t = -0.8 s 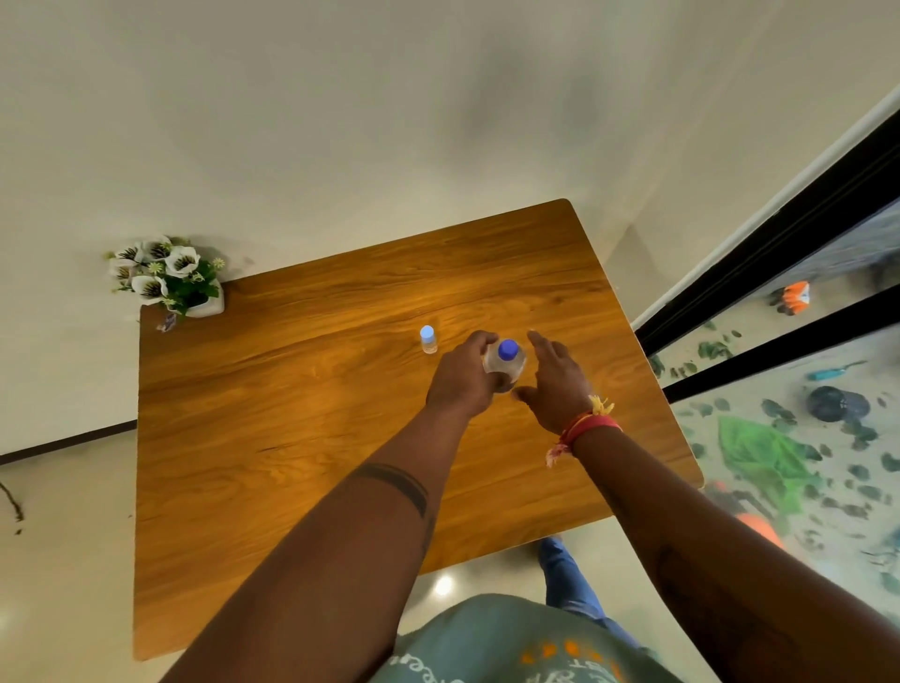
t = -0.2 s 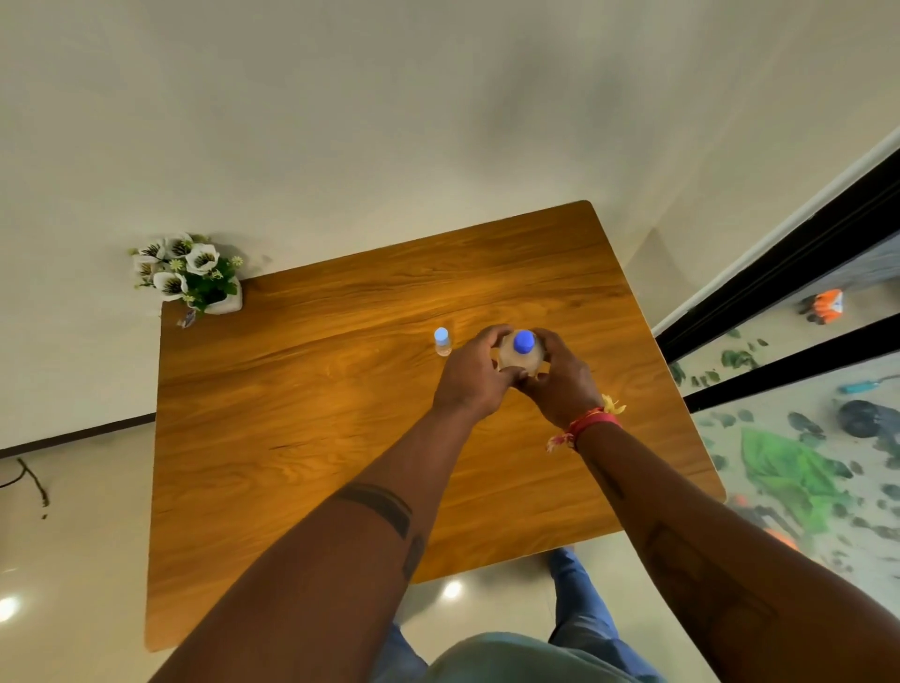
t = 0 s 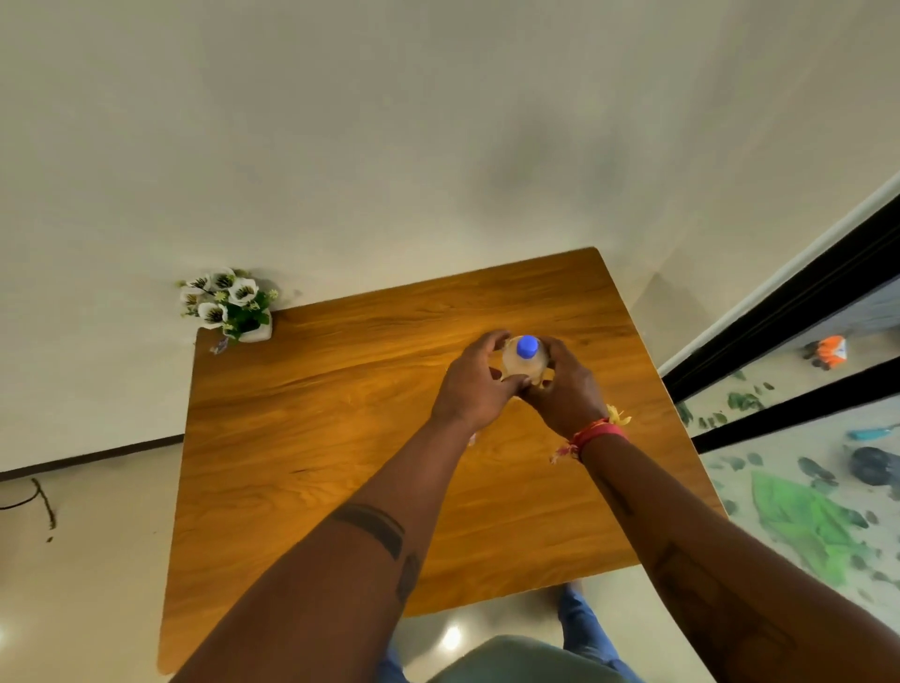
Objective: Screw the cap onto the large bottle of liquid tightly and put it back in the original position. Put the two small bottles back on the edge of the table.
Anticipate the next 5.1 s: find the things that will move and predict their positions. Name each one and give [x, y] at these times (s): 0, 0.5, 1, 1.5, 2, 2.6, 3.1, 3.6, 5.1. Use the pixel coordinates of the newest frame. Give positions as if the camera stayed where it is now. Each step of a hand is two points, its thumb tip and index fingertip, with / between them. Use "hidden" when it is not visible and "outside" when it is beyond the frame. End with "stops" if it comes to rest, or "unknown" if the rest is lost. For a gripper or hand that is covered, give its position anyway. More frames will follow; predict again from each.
large clear bottle with dark blue cap: [523, 359] [403, 325] [312, 311] [295, 302] stops
small bottle with light blue cap: [459, 372] [459, 372] [459, 372] [459, 372] [459, 372] [459, 372] [459, 372] [458, 374] [543, 253]
small bottle with light blue cap: hidden [463, 434] [463, 434] [463, 434] [463, 434] [463, 434] [463, 434] [472, 430] [568, 248]
left hand: [530, 376]/[508, 328] [357, 339]/[337, 312] [281, 331]/[273, 320] [278, 337]/[278, 329] [304, 342]/[299, 335] [417, 382]/[409, 370] [441, 404]/[433, 388] [466, 382]/[448, 356] [546, 258]/[538, 256]
right hand: [514, 385]/[532, 344] [381, 345]/[407, 303] [290, 323]/[311, 294] [273, 309]/[296, 288] [323, 327]/[343, 292] [458, 358]/[466, 349] [456, 455]/[473, 419] [470, 441]/[473, 422] [563, 255]/[568, 250]

